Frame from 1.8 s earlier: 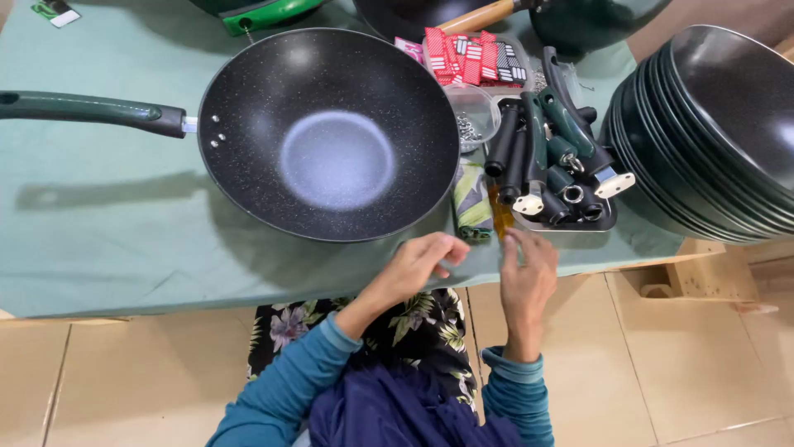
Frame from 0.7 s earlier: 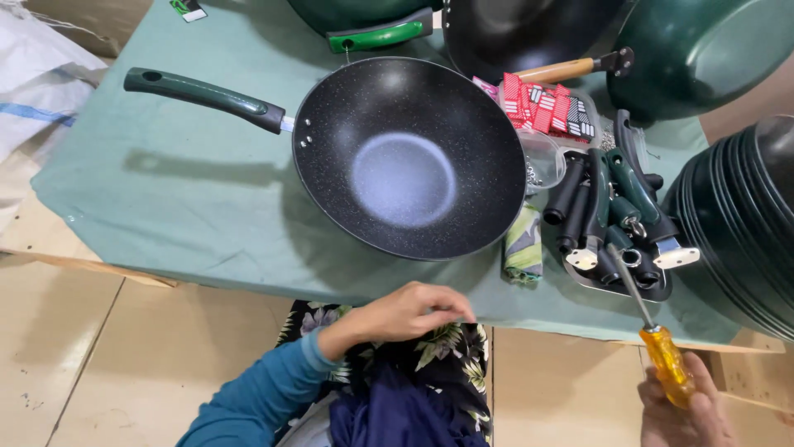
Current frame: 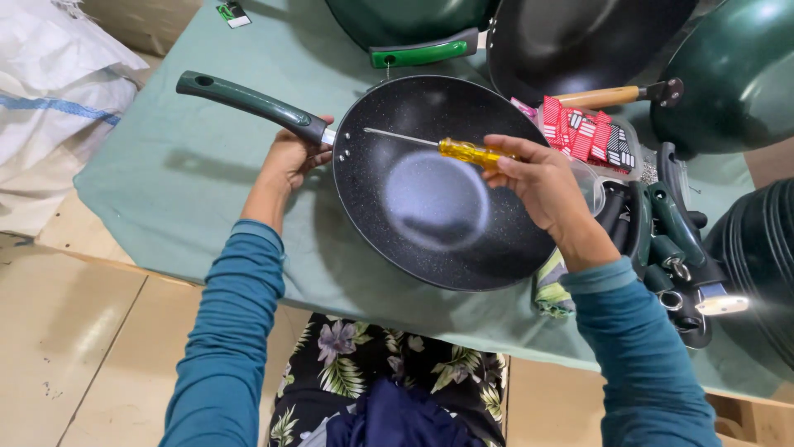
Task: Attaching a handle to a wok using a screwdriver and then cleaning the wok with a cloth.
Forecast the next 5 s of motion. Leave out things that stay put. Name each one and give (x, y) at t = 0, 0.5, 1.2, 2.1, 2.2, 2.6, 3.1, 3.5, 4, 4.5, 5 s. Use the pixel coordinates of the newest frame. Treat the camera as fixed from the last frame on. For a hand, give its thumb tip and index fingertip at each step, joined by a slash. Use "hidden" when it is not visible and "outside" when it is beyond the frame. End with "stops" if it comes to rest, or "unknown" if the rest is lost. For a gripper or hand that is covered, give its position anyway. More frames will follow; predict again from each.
yellow-handled screwdriver: (447, 148) (428, 144) (424, 146) (422, 144) (424, 144) (424, 147) stops
left hand: (326, 137)/(329, 120) (344, 144)/(342, 132) (345, 144)/(341, 130) (344, 144)/(340, 132) (344, 145)/(341, 130) (344, 146)/(340, 131) (346, 144)/(342, 128) (342, 149)/(340, 133) stops
right hand: (497, 161)/(490, 138) (474, 151)/(467, 132) (469, 158)/(462, 134) (476, 153)/(476, 132) (476, 149)/(477, 131) (471, 160)/(475, 140) (473, 161)/(475, 142) (477, 153)/(475, 144) (477, 157)/(475, 150) (481, 154)/(476, 152) (480, 157)/(481, 145)

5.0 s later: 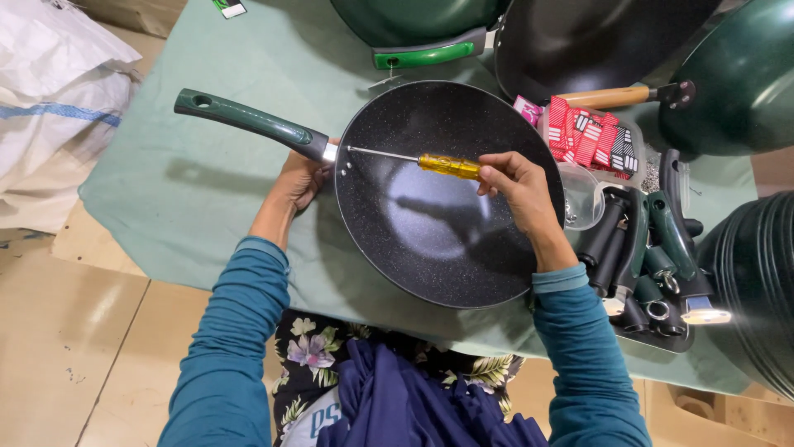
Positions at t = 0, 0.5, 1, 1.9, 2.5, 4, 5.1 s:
right hand: (482, 170)/(483, 157) (484, 167)/(481, 159) (478, 172)/(477, 160) (481, 174)/(481, 159) (479, 179)/(477, 166) (479, 174)/(479, 163) (474, 184)/(475, 169)

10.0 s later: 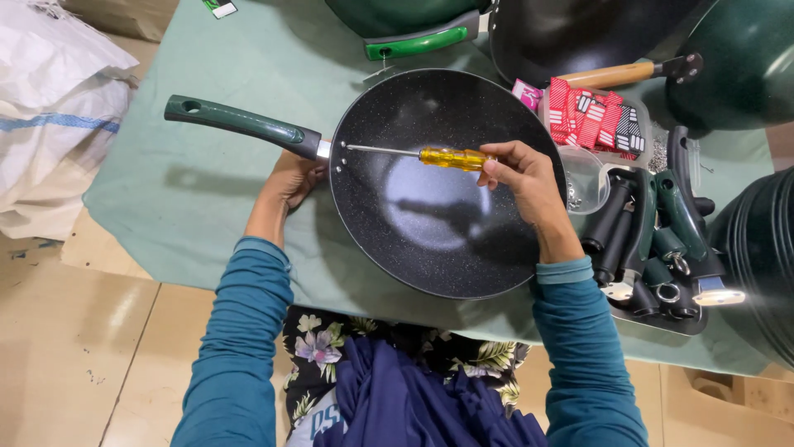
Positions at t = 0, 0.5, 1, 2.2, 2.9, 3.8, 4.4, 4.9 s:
left hand: (338, 158)/(332, 141) (338, 168)/(334, 155) (336, 168)/(333, 156) (339, 168)/(335, 155) (339, 170)/(335, 157) stops
right hand: (483, 165)/(481, 148) (479, 169)/(479, 153) (479, 169)/(478, 151) (476, 180)/(478, 157) (478, 177)/(477, 153) (480, 164)/(476, 153) (481, 165)/(478, 153) (476, 173)/(476, 151)

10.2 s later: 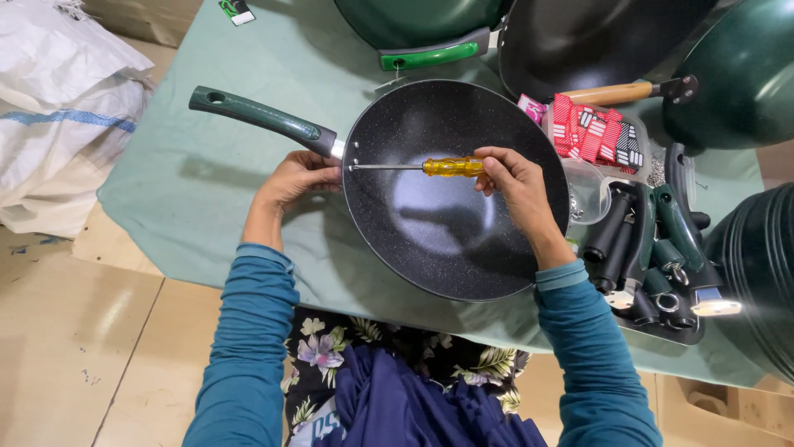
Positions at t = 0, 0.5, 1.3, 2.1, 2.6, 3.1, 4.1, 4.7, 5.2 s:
right hand: (487, 160)/(480, 151) (487, 160)/(480, 151) (488, 174)/(480, 147) (489, 166)/(482, 156) (486, 170)/(482, 157) (480, 181)/(481, 160) (480, 185)/(479, 163) (482, 181)/(478, 169) (482, 177)/(480, 169)

